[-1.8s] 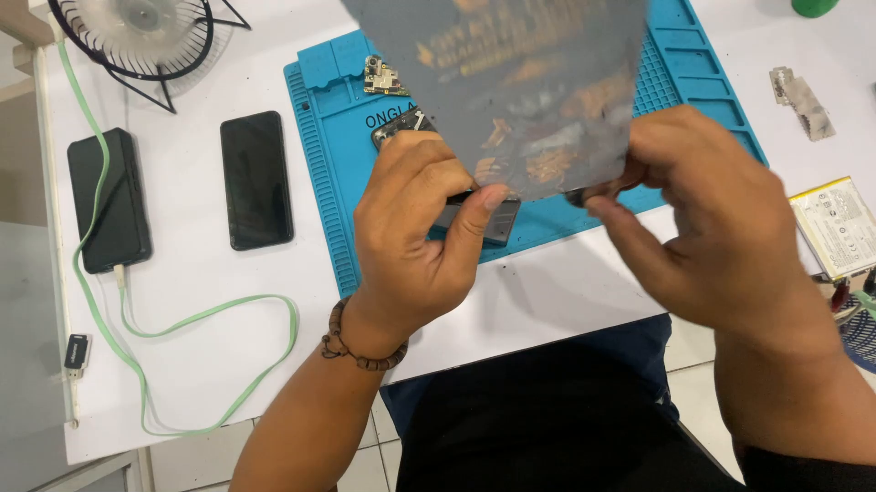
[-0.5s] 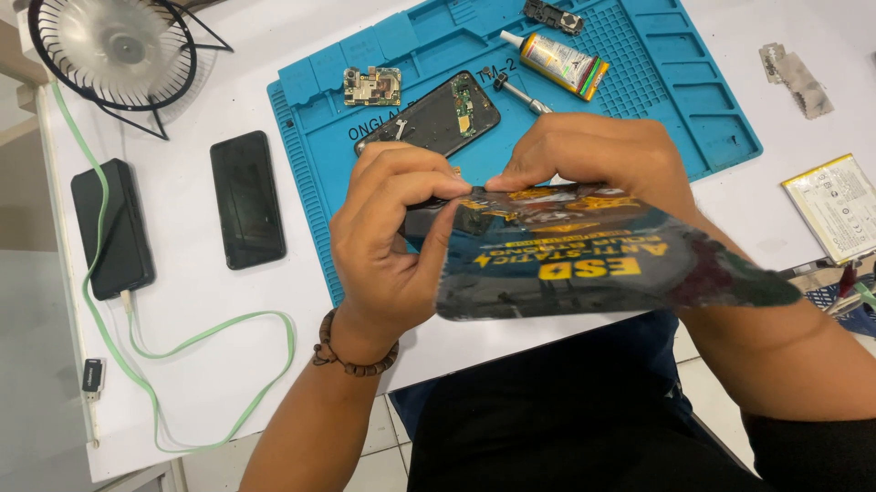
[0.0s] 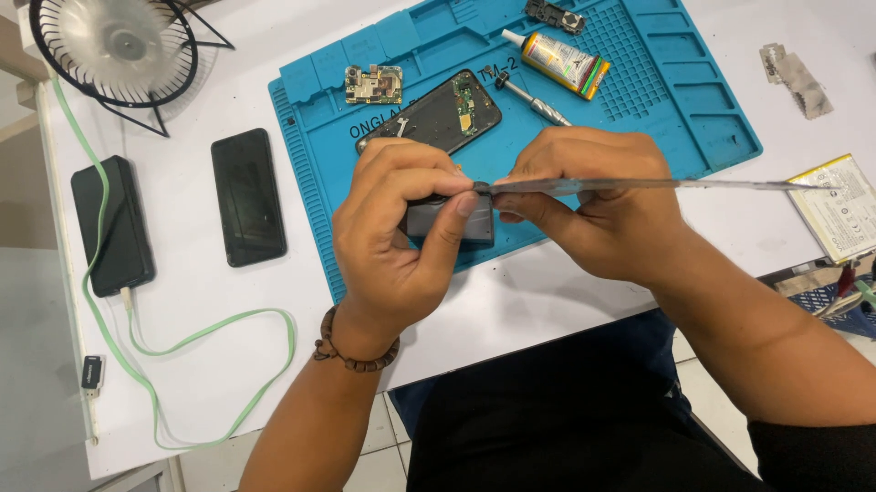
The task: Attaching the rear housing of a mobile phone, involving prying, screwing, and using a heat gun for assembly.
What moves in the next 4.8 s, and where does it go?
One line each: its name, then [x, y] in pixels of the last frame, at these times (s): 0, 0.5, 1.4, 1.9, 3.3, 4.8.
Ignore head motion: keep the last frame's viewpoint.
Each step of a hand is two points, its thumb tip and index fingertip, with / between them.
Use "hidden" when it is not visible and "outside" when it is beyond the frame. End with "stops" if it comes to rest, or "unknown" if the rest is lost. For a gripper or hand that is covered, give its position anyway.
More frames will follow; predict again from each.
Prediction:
thin ESD-printed plastic card: [643, 184] [646, 158] [649, 127] [645, 118] [611, 131] [609, 155]
left hand: [465, 192]/[466, 188] [471, 188]/[466, 185] [451, 205]/[463, 192] [453, 203]/[462, 189] [454, 201]/[468, 188] [434, 187]/[478, 181]
right hand: [501, 199]/[505, 200] [507, 206]/[505, 204] [508, 205]/[512, 210] [508, 205]/[512, 203] [511, 211]/[508, 206] [511, 230]/[506, 214]

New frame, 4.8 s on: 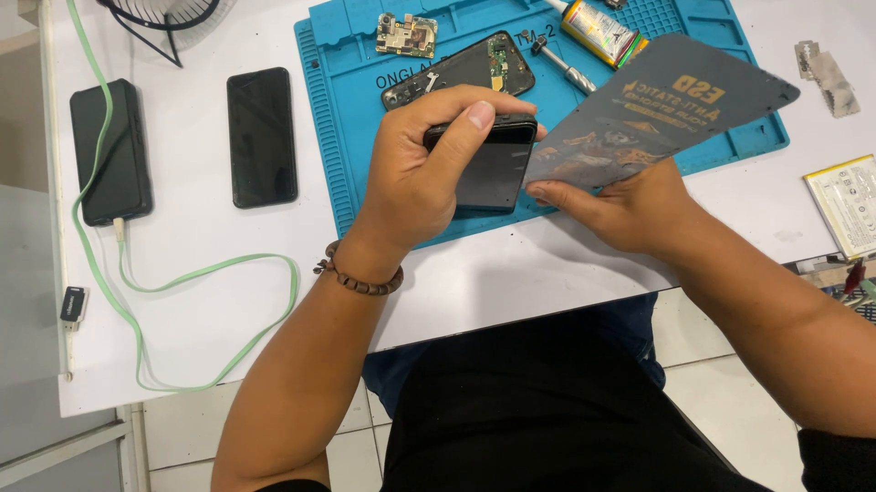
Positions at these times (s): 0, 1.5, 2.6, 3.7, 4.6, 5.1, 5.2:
thin ESD-printed plastic card: [650, 116] [575, 156] [635, 123] [565, 154] [522, 141] [540, 120] [566, 101]
black phone with loose screen: [486, 164] [485, 169] [495, 178] stops
left hand: [485, 109]/[527, 113] [474, 112]/[514, 118] [458, 134]/[541, 114] [458, 138]/[539, 123] [449, 127]/[533, 115] [458, 124]/[526, 110] [440, 117]/[533, 112]
right hand: [538, 190]/[534, 172] [524, 213]/[518, 183] [569, 142]/[582, 132] [534, 136]/[543, 134] [508, 124]/[514, 127] [509, 129]/[511, 129] [519, 126]/[527, 112]

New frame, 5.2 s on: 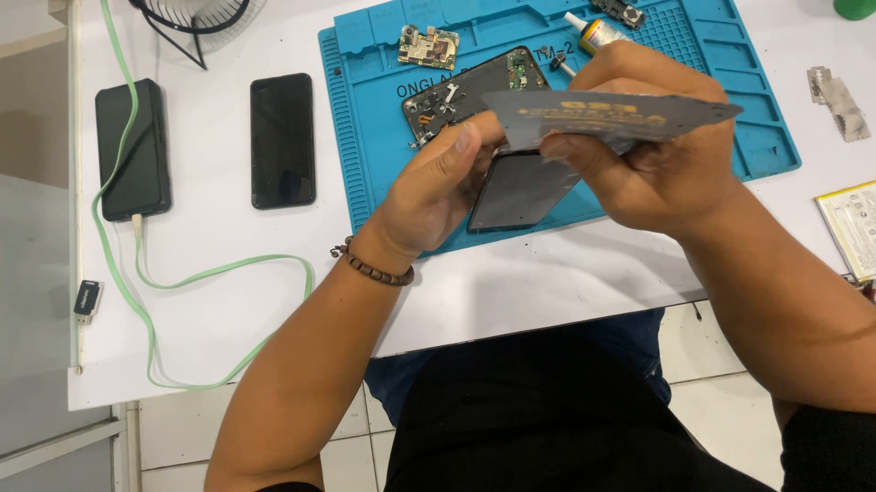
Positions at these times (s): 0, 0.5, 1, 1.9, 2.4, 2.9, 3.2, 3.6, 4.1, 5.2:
thin ESD-printed plastic card: [595, 118] [620, 137] [587, 130] [483, 107] [543, 71] [538, 91] [520, 94] [561, 113] [590, 72] [616, 47]
black phone with loose screen: [520, 189] [526, 186] [517, 191] [519, 189] [525, 182] [529, 183] [529, 183] [506, 148] [518, 135] [527, 148]
left hand: [473, 129]/[559, 127] [503, 147]/[564, 152] [500, 150]/[572, 138] [487, 151]/[533, 158] [503, 135]/[549, 144] [510, 143]/[579, 154] [517, 136]/[577, 148] [505, 128]/[566, 118] [519, 128]/[562, 118] [517, 133]/[561, 116]
right hand: [549, 140]/[556, 127] [576, 127]/[566, 137] [524, 122]/[528, 134] [492, 119]/[541, 133] [529, 125]/[548, 99] [532, 120]/[548, 112] [546, 103]/[548, 113] [562, 81]/[533, 85] [582, 24]/[544, 61] [550, 75]/[548, 82]

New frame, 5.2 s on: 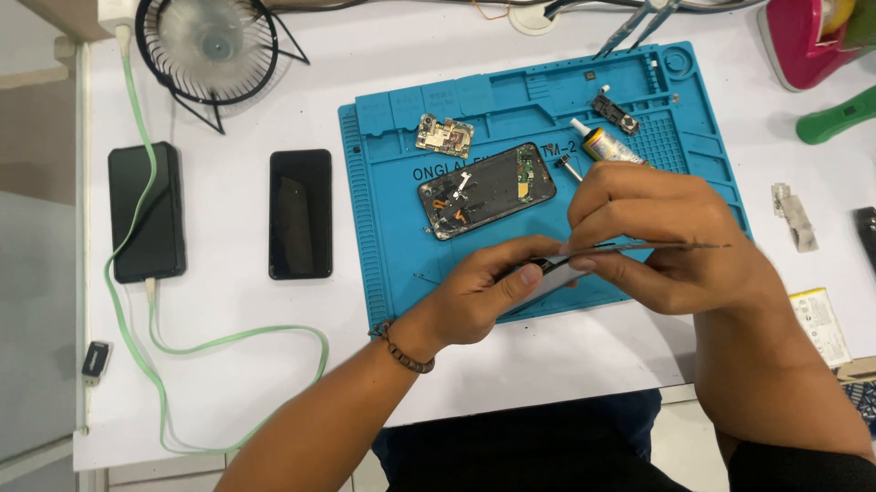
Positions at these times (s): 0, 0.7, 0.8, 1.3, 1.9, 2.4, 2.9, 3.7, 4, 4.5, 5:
thin ESD-printed plastic card: [632, 247] [589, 283] [588, 287] [550, 311] [738, 220] [701, 220] [717, 235] [742, 277] [745, 268] [746, 236] [763, 227]
black phone with loose screen: [543, 280] [541, 271] [541, 272] [543, 272] [541, 246] [529, 255] [521, 232] [534, 246] [537, 247] [537, 243] [549, 239]
left hand: [537, 272]/[573, 251] [540, 265]/[575, 262] [541, 269]/[577, 264] [541, 278]/[580, 264] [449, 207]/[514, 193] [438, 189]/[510, 203] [431, 195]/[473, 188] [461, 218]/[488, 217] [465, 223]/[493, 221] [457, 217]/[488, 217] [470, 224]/[502, 223]
right hand: [576, 257]/[573, 258] [586, 283]/[563, 262] [593, 279]/[564, 264] [585, 272]/[556, 281] [634, 229]/[628, 229] [609, 236]/[611, 232] [619, 244]/[611, 240] [648, 256]/[637, 256] [656, 259]/[642, 257] [646, 249]/[653, 241] [675, 229]/[658, 233]

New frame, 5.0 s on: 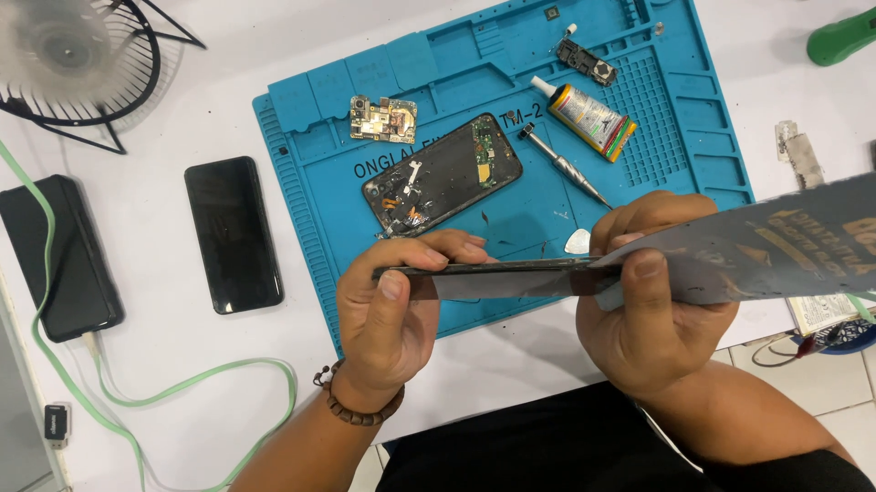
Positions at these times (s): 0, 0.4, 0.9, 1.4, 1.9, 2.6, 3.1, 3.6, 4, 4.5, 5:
thin ESD-printed plastic card: [760, 249] [736, 246] [671, 279] [703, 217] [748, 192] [742, 242] [733, 267] [711, 280] [717, 274] [695, 289] [631, 314]
black phone with loose screen: [495, 279] [488, 269] [539, 289] [516, 272] [537, 264] [512, 300] [501, 299] [492, 301] [491, 302] [493, 302] [496, 297]
left hand: [395, 276]/[438, 264] [404, 261]/[400, 212] [526, 279]/[527, 287] [526, 350]/[514, 348] [454, 351]/[465, 348] [436, 287]/[473, 279] [429, 285]/[464, 281] [430, 290]/[461, 288] [430, 291]/[459, 287] [435, 297]/[465, 293] [453, 304]/[475, 295]
right hand: [648, 255]/[630, 249] [611, 256]/[616, 245] [568, 275]/[569, 269] [606, 241]/[603, 250] [664, 225]/[658, 216] [625, 269]/[642, 262] [599, 271]/[602, 273] [577, 274]/[578, 275] [578, 277]/[577, 277] [560, 288]/[552, 284] [537, 301]/[531, 290]

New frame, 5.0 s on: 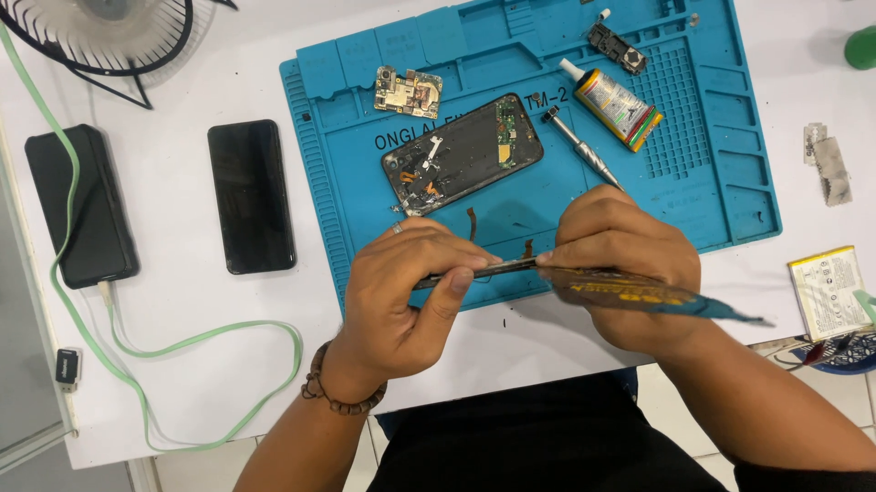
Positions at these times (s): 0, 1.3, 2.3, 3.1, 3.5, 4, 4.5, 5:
thin ESD-printed plastic card: [643, 294] [608, 352] [628, 327] [633, 384] [637, 350] [648, 259] [587, 142] [673, 156]
black phone with loose screen: [509, 268] [510, 273] [497, 284] [504, 300] [506, 287] [517, 273] [526, 275] [480, 247]
left hand: [467, 269]/[488, 265] [489, 266]/[504, 267] [463, 259]/[504, 267] [493, 285]/[529, 281] [482, 262]/[530, 265] [444, 227]/[500, 208] [505, 282]/[503, 222] [470, 277]/[440, 204]
right hand: [550, 276]/[544, 266] [550, 283]/[528, 270] [562, 307]/[527, 275] [546, 329]/[521, 294] [565, 320]/[540, 277] [576, 282]/[581, 258] [574, 233]/[560, 227] [663, 215]/[700, 170]

